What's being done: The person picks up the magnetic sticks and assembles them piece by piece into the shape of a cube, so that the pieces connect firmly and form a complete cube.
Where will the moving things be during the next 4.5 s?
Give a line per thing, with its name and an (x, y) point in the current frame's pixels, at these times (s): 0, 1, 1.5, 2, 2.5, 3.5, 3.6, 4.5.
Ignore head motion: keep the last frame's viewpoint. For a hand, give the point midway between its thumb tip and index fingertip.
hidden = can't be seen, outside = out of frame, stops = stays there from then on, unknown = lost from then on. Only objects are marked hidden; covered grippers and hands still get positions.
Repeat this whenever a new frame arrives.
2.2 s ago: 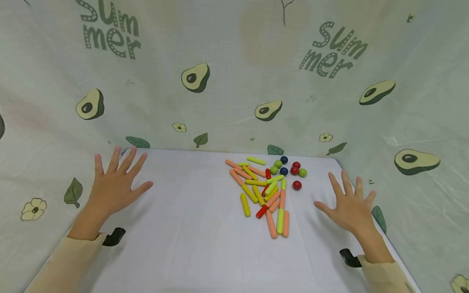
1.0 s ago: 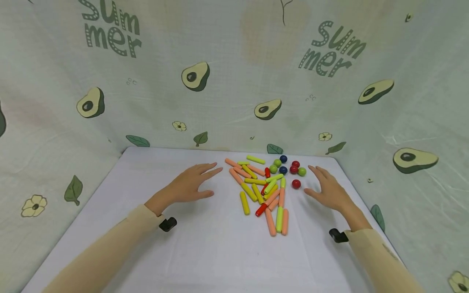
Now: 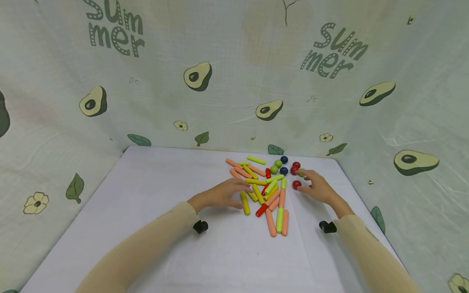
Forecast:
yellow magnetic stick: (245, 204) (243, 208) (237, 205) (232, 201) (230, 201) (230, 201) (230, 201) (226, 209)
red magnetic ball: (296, 185) (297, 185) (297, 185) (283, 185) (259, 198) (244, 201) (243, 201) (240, 198)
left hand: (249, 203) (244, 209) (237, 207) (232, 205) stops
right hand: (299, 182) (299, 186) (299, 187) (285, 188) (258, 200) (243, 205) stops

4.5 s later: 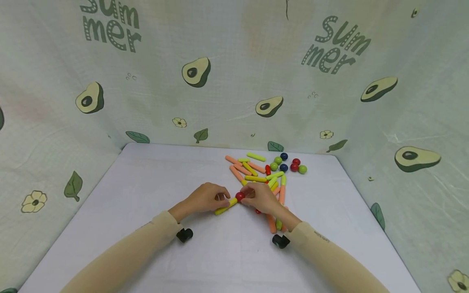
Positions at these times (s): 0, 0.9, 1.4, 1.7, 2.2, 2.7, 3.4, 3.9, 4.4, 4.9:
yellow magnetic stick: (226, 207) (221, 213) (220, 213) (220, 214) (220, 214) (221, 214) (221, 215) (220, 216) (216, 216) (214, 217)
red magnetic ball: (240, 196) (235, 198) (229, 197) (229, 197) (228, 197) (227, 196) (226, 196) (224, 198) (221, 197) (219, 195)
peach magnetic stick: (272, 224) (272, 224) (272, 224) (271, 222) (270, 224) (252, 200) (237, 198) stops
right hand: (241, 199) (236, 202) (260, 205) (269, 215) (265, 220) (248, 201) (235, 200) (240, 202) (237, 202) (246, 193)

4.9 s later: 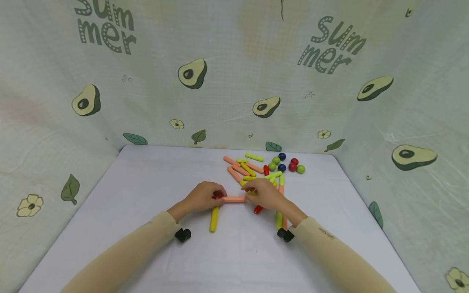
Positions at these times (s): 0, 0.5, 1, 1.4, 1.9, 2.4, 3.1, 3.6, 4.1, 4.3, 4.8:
red magnetic ball: (218, 196) (215, 195) (213, 195) (213, 195) (212, 195) (213, 194) (210, 195) (209, 195) (207, 198) (205, 201) (201, 210)
peach magnetic stick: (234, 199) (231, 198) (230, 199) (229, 199) (228, 199) (229, 198) (226, 199) (225, 198) (222, 197) (222, 197) (215, 202)
green magnetic ball: (300, 168) (300, 168) (300, 171) (298, 174) (281, 178) (253, 192) (242, 198) (239, 195) (236, 192) (234, 192) (230, 192)
left hand: (226, 203) (222, 202) (221, 203) (220, 203) (220, 202) (221, 201) (217, 202) (216, 202) (214, 204) (215, 203) (225, 194)
right hand: (245, 194) (298, 168) (304, 172) (300, 175) (282, 179) (252, 195) (241, 201) (240, 197) (237, 193) (235, 193) (230, 194)

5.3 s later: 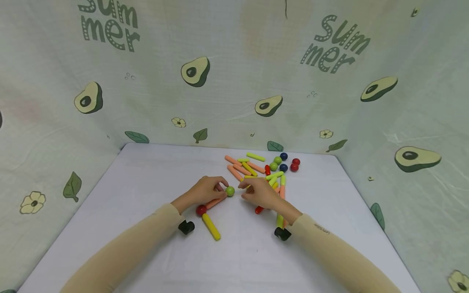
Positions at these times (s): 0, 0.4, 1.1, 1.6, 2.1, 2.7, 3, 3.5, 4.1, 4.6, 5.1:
green magnetic ball: (230, 191) (225, 189) (221, 189) stops
peach magnetic stick: (282, 193) (282, 193) (282, 193) (281, 198) (281, 198) (281, 197) (281, 196) (281, 197) (283, 196) (284, 195) (264, 186)
lime green magnetic stick: (280, 221) (280, 221) (280, 221) (278, 217) (276, 216) (272, 211) (267, 205) (267, 204) (272, 205) stops
left hand: (228, 193) (223, 192) (219, 191) stops
right hand: (241, 194) (264, 197) (284, 189) (282, 199) (283, 199) (283, 199) (284, 199) (281, 202) (279, 202) (287, 199) (268, 191)

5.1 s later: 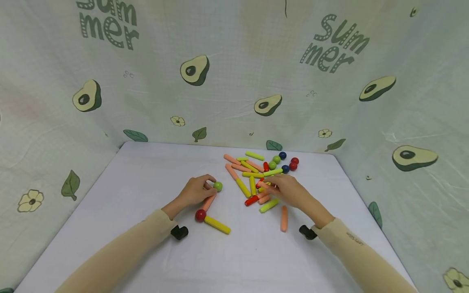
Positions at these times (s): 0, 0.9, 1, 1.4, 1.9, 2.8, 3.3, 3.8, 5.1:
green magnetic ball: (218, 186) (212, 186) (212, 187) (209, 187) (206, 188) (203, 188) (202, 188) (202, 188) hidden
peach magnetic stick: (263, 185) (225, 188) (225, 188) (222, 188) (223, 188) (220, 189) (220, 190) (219, 190) (217, 186)
red magnetic ball: (293, 166) (293, 166) (293, 166) (293, 166) (293, 166) (294, 166) (295, 169) (263, 171) (234, 188)
left hand: (216, 189) (212, 189) (212, 189) (214, 189) (215, 192) (212, 192) (212, 192) (212, 192) (218, 202)
right hand: (267, 190) (226, 190) (226, 189) (224, 189) (233, 185) (296, 169) (297, 170) (264, 174) (232, 190)

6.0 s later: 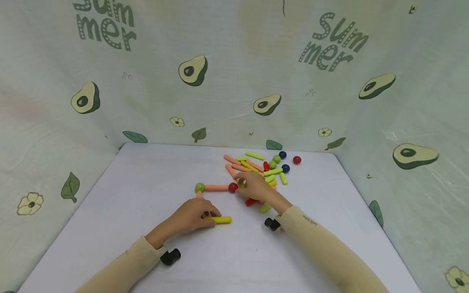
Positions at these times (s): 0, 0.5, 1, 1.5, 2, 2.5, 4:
dark blue magnetic ball: (286, 168) (286, 168) (288, 172) (289, 173) (293, 172) (259, 197) (236, 216)
right hand: (236, 185) (283, 169) (284, 175) (286, 176) (290, 174) (256, 202) (260, 193)

